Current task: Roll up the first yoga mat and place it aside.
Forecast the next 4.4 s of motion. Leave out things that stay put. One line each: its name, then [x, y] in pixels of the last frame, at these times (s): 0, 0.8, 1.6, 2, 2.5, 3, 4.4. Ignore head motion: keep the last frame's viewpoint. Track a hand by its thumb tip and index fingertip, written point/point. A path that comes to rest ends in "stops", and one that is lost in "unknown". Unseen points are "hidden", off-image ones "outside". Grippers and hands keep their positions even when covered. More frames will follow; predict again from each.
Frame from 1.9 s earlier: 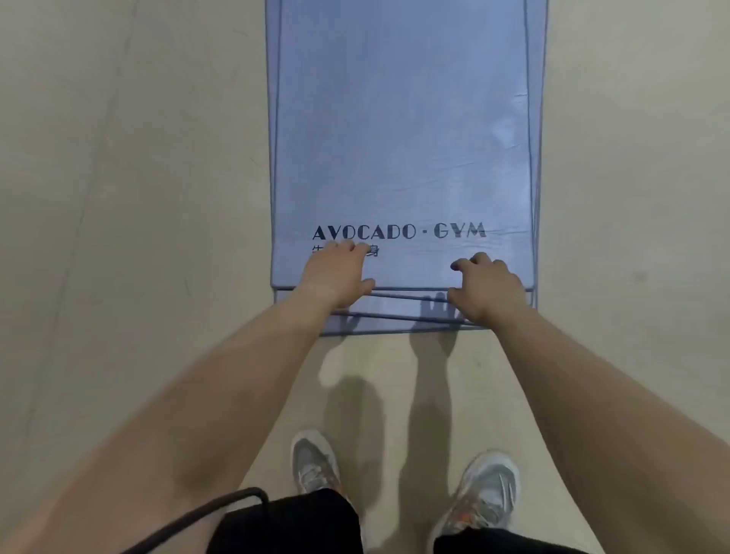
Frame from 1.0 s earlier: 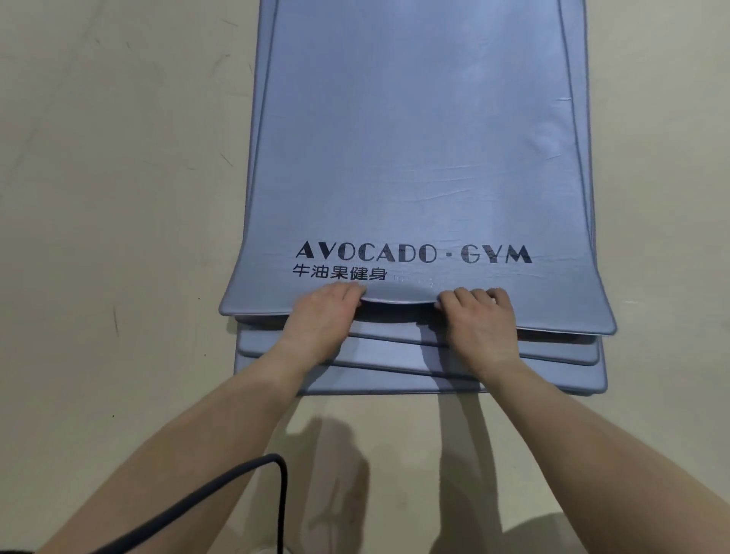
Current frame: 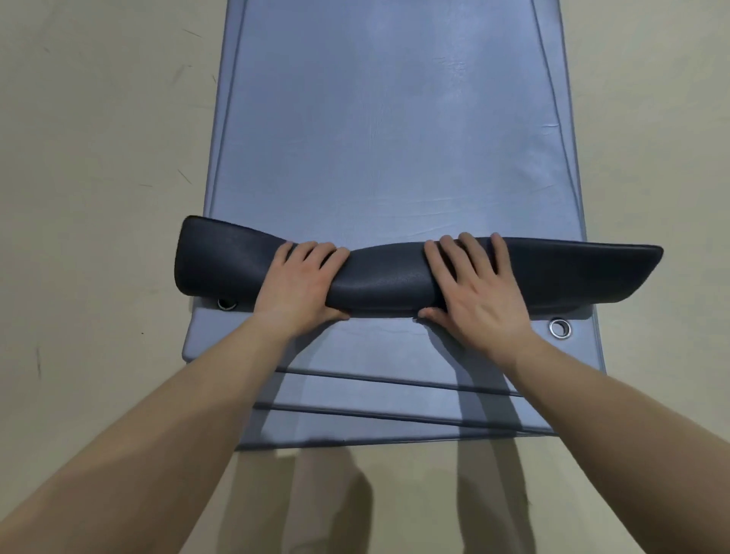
blue-grey yoga mat with black underside: [399, 171] [393, 171] [390, 150] [390, 146] [386, 155] [386, 158] [385, 146]
left hand: [351, 315]/[341, 252] [347, 320]/[321, 295] [353, 295]/[348, 224] [351, 292]/[349, 229] [347, 293]/[346, 244] [362, 295]/[360, 210] [354, 262]/[349, 186]
right hand: [418, 317]/[436, 245] [415, 340]/[439, 298] [422, 294]/[419, 220] [422, 300]/[417, 232] [421, 302]/[418, 236] [433, 305]/[427, 218] [424, 257]/[418, 193]

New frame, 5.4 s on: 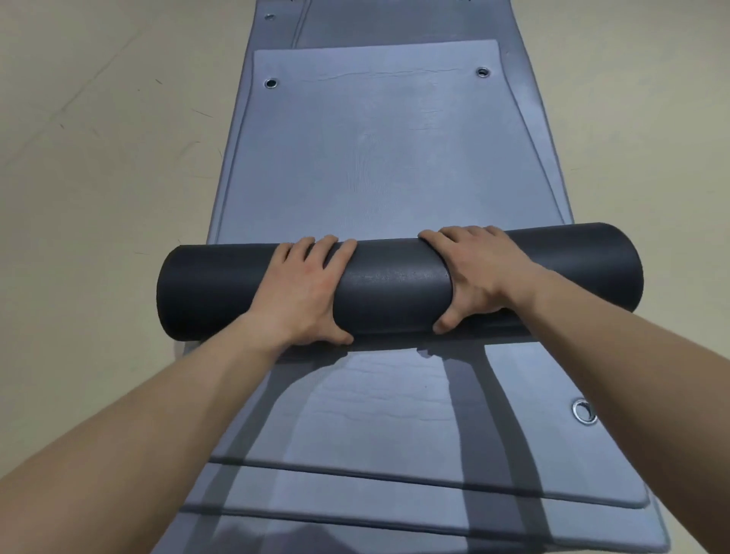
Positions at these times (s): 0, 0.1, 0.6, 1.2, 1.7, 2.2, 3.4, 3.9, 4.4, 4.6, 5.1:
blue-grey yoga mat with black underside: [390, 228] [392, 232] [391, 277] [388, 240] [392, 298] [390, 278] [393, 291] [392, 252] [391, 326] [392, 326] [398, 279]
left hand: [356, 343]/[349, 240] [355, 337]/[351, 242] [345, 399]/[353, 295] [345, 335]/[337, 231] [345, 387]/[351, 293] [355, 354]/[338, 251] [358, 380]/[348, 270] [355, 316]/[339, 213] [344, 394]/[348, 283] [344, 381]/[349, 274] [369, 303]/[366, 223]
right hand: [430, 333]/[419, 238] [429, 331]/[416, 240] [433, 415]/[430, 305] [414, 321]/[415, 224] [426, 390]/[427, 277] [429, 392]/[435, 268] [415, 356]/[410, 243] [410, 295]/[415, 203] [422, 401]/[425, 280] [424, 424]/[431, 293] [417, 345]/[422, 233]

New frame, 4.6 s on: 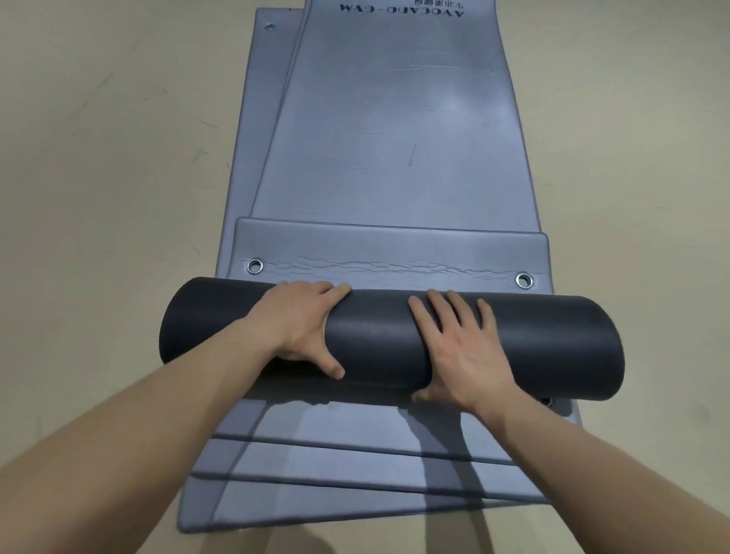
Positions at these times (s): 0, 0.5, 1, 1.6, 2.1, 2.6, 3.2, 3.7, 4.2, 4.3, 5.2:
blue-grey yoga mat with black underside: [386, 329] [390, 289] [394, 243] [434, 286] [583, 301] outside outside outside outside outside outside
left hand: [347, 373]/[350, 284] [368, 311]/[364, 241] [365, 240]/[349, 188] [418, 274]/[371, 235] [597, 306]/[508, 281] outside/[708, 307] outside outside outside outside outside
right hand: [411, 407]/[417, 301] [406, 344]/[411, 251] [409, 223]/[436, 200] [457, 252]/[473, 230] [597, 307]/[652, 311] outside outside outside outside outside outside

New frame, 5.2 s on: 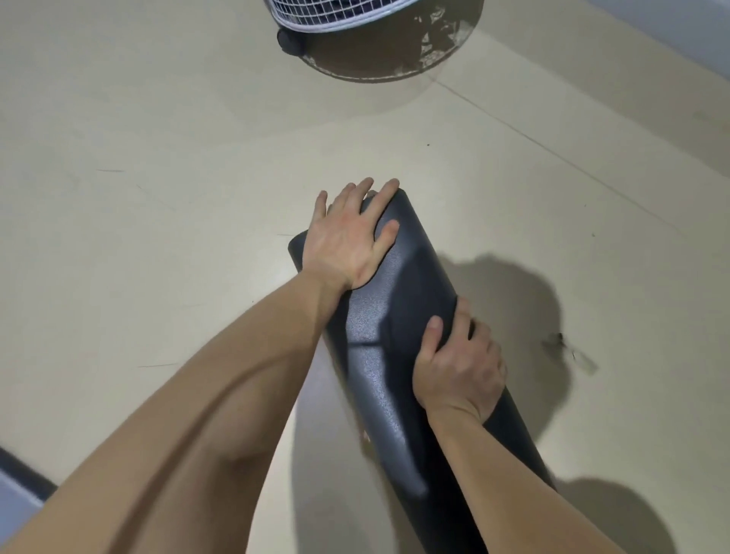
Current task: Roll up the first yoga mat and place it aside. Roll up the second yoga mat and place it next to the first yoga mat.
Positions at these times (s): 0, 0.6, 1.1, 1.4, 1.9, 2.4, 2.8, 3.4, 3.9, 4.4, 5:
blue-grey yoga mat with black underside: [420, 383] [432, 421] [437, 418] [444, 421] [439, 428] [481, 444] [562, 457] outside stops
blue-grey yoga mat with black underside: [11, 514] [11, 514] [11, 514] [11, 514] [11, 514] [11, 514] [11, 514] [11, 514] [11, 514] [11, 514] outside
left hand: [388, 219]/[388, 182] [412, 289]/[410, 247] [444, 389]/[434, 341] [448, 413]/[434, 362] [472, 500]/[448, 445] [523, 508]/[489, 451] outside/[559, 492] outside outside outside outside
right hand: [436, 320]/[459, 308] [465, 430]/[507, 391] [478, 462]/[513, 412] [501, 537]/[542, 484] outside/[549, 537] outside/[603, 505] outside outside outside outside outside

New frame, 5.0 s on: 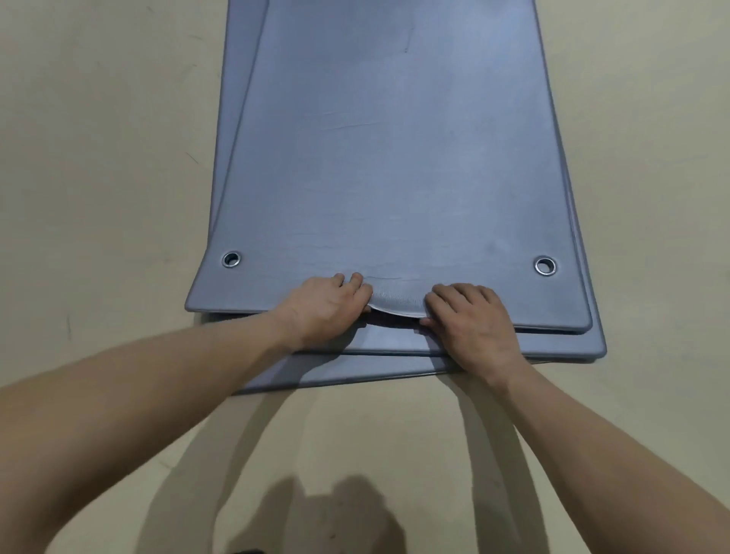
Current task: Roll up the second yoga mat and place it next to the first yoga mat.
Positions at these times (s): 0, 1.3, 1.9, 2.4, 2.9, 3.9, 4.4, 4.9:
blue-grey yoga mat with black underside: [394, 143] [400, 108] [408, 130] [407, 132] [407, 125] [403, 136] [401, 144] [404, 138]
left hand: [364, 303]/[355, 291] [337, 294]/[330, 224] [347, 311]/[344, 290] [347, 258]/[339, 244] [373, 272]/[375, 217] [363, 292]/[372, 223] [361, 301]/[381, 255] [368, 278]/[377, 211]
right hand: [422, 317]/[439, 310] [445, 271]/[438, 227] [460, 292]/[474, 293] [448, 273]/[473, 275] [477, 300]/[480, 227] [457, 289]/[446, 222] [448, 314]/[447, 235] [455, 292]/[445, 212]

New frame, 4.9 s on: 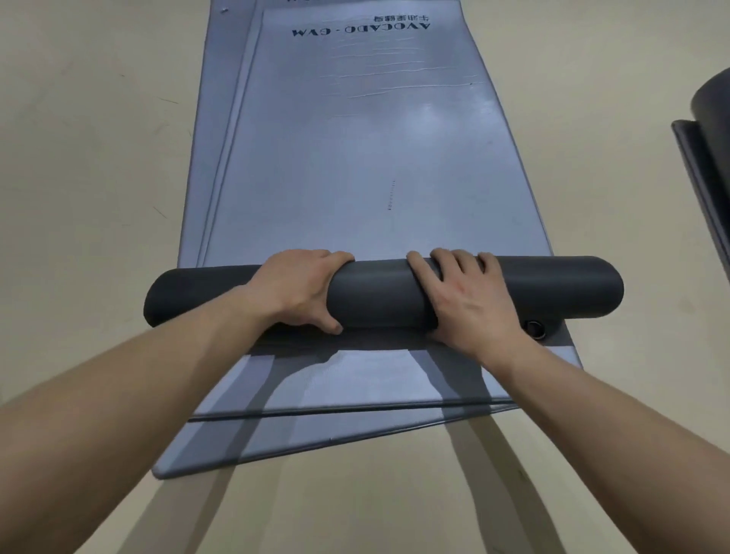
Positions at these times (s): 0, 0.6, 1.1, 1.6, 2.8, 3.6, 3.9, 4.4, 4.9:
blue-grey yoga mat with black underside: [374, 188] [377, 204] [380, 195] [385, 205] [391, 208] [389, 222] [390, 240] [383, 231] [384, 256]
left hand: [346, 328]/[352, 259] [346, 335]/[355, 270] [339, 322]/[339, 244] [356, 323]/[354, 243] [352, 325]/[360, 233] [361, 307]/[355, 231] [349, 323]/[341, 252] [339, 315]/[343, 221] [337, 325]/[340, 244]
right hand: [435, 337]/[420, 258] [425, 362]/[421, 267] [426, 318]/[413, 245] [423, 328]/[421, 251] [437, 324]/[426, 237] [428, 322]/[425, 229] [430, 320]/[421, 245] [428, 344]/[428, 236] [428, 341]/[424, 245]

